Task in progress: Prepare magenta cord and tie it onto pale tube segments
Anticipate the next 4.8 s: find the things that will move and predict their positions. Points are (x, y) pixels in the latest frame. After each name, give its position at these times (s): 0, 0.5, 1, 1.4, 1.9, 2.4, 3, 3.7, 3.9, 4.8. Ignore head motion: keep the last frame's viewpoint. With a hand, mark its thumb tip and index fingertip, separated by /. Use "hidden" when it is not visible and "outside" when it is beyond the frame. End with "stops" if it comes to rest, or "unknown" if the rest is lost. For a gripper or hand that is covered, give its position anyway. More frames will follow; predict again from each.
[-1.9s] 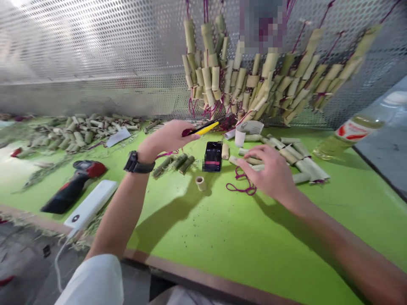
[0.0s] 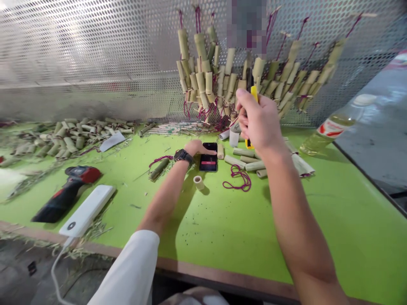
yellow and black utility knife: (252, 108) (252, 113) (252, 117) (233, 118) (228, 127) (256, 117) (248, 125) (281, 122) (315, 116) (406, 98)
bundle of magenta cords: (162, 161) (162, 161) (162, 161) (178, 142) (147, 128) (151, 165) stops
single magenta cord: (238, 180) (238, 180) (238, 180) (238, 180) (238, 180) (243, 183) (230, 150) (206, 111) (218, 109) (260, 123)

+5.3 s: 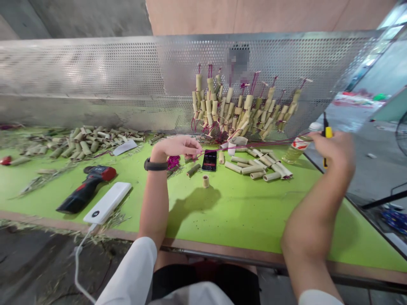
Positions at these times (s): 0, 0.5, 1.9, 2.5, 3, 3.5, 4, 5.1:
yellow and black utility knife: (327, 139) (315, 157) (247, 184) (251, 186) (256, 179) (253, 184) (271, 197) (271, 197)
bundle of magenta cords: (173, 162) (173, 162) (173, 162) (173, 162) (173, 162) (170, 164) (165, 158) (189, 140)
single magenta cord: (248, 147) (240, 166) (200, 191) (182, 192) (195, 191) stops
short pale tube segment: (206, 181) (206, 181) (220, 169) (231, 177) stops
left hand: (203, 156)/(199, 158) (173, 154)/(172, 153) (224, 177)/(221, 176) (235, 184)/(231, 177) (183, 156)/(181, 147) (177, 164)/(174, 162) (178, 140)/(176, 138) (169, 120)/(162, 119)
right hand: (309, 137)/(311, 140) (291, 153)/(295, 156) (236, 184)/(240, 188) (237, 183)/(242, 188) (247, 174)/(249, 175) (245, 181)/(248, 180) (243, 162)/(243, 163) (224, 121)/(226, 129)

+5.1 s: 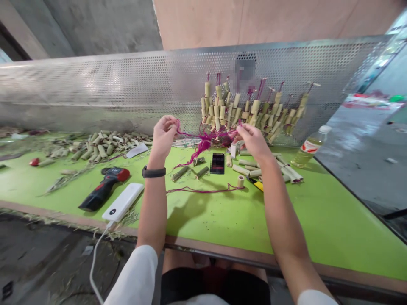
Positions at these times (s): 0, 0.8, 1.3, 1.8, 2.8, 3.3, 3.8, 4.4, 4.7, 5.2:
bundle of magenta cords: (203, 142) (186, 156) (204, 155) (213, 140) (203, 138) (206, 137) (209, 139) (206, 138) (211, 143) (213, 141)
left hand: (181, 125)/(175, 124) (190, 133)/(186, 129) (204, 132)/(199, 126) (221, 136)/(214, 138) (207, 131)/(204, 134) (209, 136)/(209, 133) (214, 136)/(212, 135) (211, 138)/(209, 135) (217, 142)/(210, 142) (215, 137)/(213, 139)
right hand: (233, 125)/(235, 133) (210, 148)/(207, 142) (206, 144)/(207, 150) (214, 145)/(212, 139) (233, 130)/(234, 138) (215, 150)/(214, 137) (211, 140)/(214, 142) (212, 145)/(211, 145) (215, 135)/(217, 136) (220, 130)/(223, 134)

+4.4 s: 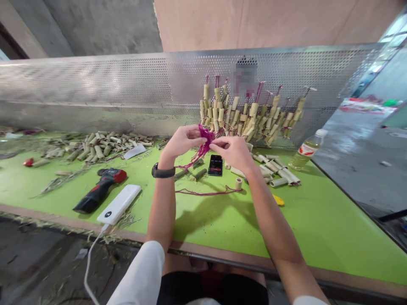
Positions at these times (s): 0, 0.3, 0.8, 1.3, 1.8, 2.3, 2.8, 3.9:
bundle of magenta cords: (205, 141) (209, 146) (212, 143) (206, 142) (211, 138) (212, 138) (204, 138) (218, 138)
left hand: (209, 141)/(207, 137) (215, 144)/(209, 145) (213, 139)/(211, 141) (209, 135)/(205, 139) (213, 133)/(210, 137) (215, 133)/(212, 138) (203, 124)/(201, 128) (216, 127)/(214, 130)
right hand: (211, 147)/(210, 147) (213, 138)/(215, 138) (219, 133)/(221, 136) (222, 135)/(224, 139) (211, 145)/(210, 140) (211, 140)/(215, 143) (215, 151)/(221, 153) (209, 138)/(210, 142)

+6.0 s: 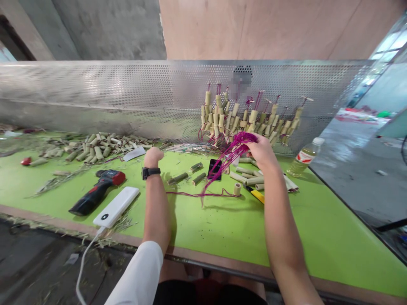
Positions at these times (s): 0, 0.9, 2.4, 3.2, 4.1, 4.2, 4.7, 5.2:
bundle of magenta cords: (239, 145) (227, 142) (222, 160) (221, 152) (216, 148) (214, 150) (217, 150) (218, 152)
left hand: (169, 151)/(166, 153) (224, 143)/(227, 136) (229, 146)/(227, 148) (221, 137)/(217, 140) (218, 129)/(213, 134) (219, 130)/(215, 134) (225, 135)/(218, 137) (224, 143)/(219, 137)
right hand: (241, 141)/(238, 138) (229, 146)/(228, 134) (226, 147)/(225, 139) (228, 146)/(226, 139) (227, 146)/(225, 141) (229, 143)/(227, 141) (221, 144)/(222, 140) (222, 141)/(223, 143)

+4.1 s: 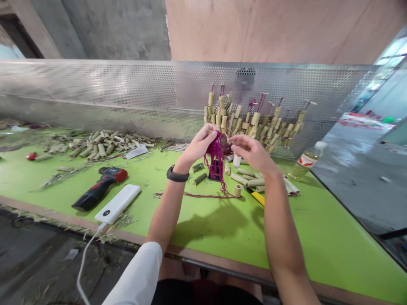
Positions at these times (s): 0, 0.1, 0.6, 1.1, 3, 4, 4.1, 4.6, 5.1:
bundle of magenta cords: (218, 149) (215, 151) (219, 151) (220, 152) (216, 166) (209, 165) (206, 168) (251, 148) (251, 156)
left hand: (220, 130)/(216, 134) (221, 131)/(217, 134) (227, 136)/(220, 137) (226, 144)/(221, 138) (222, 148)/(226, 142) (243, 150)/(253, 148) (243, 150)/(253, 147) (242, 150)/(250, 153) (244, 151)/(245, 152)
right hand: (229, 147)/(227, 142) (231, 145)/(229, 142) (223, 145)/(224, 141) (224, 142)/(225, 144) (207, 154)/(207, 140) (245, 144)/(249, 150) (245, 143)/(248, 149) (244, 144)/(248, 149) (252, 135)/(255, 143)

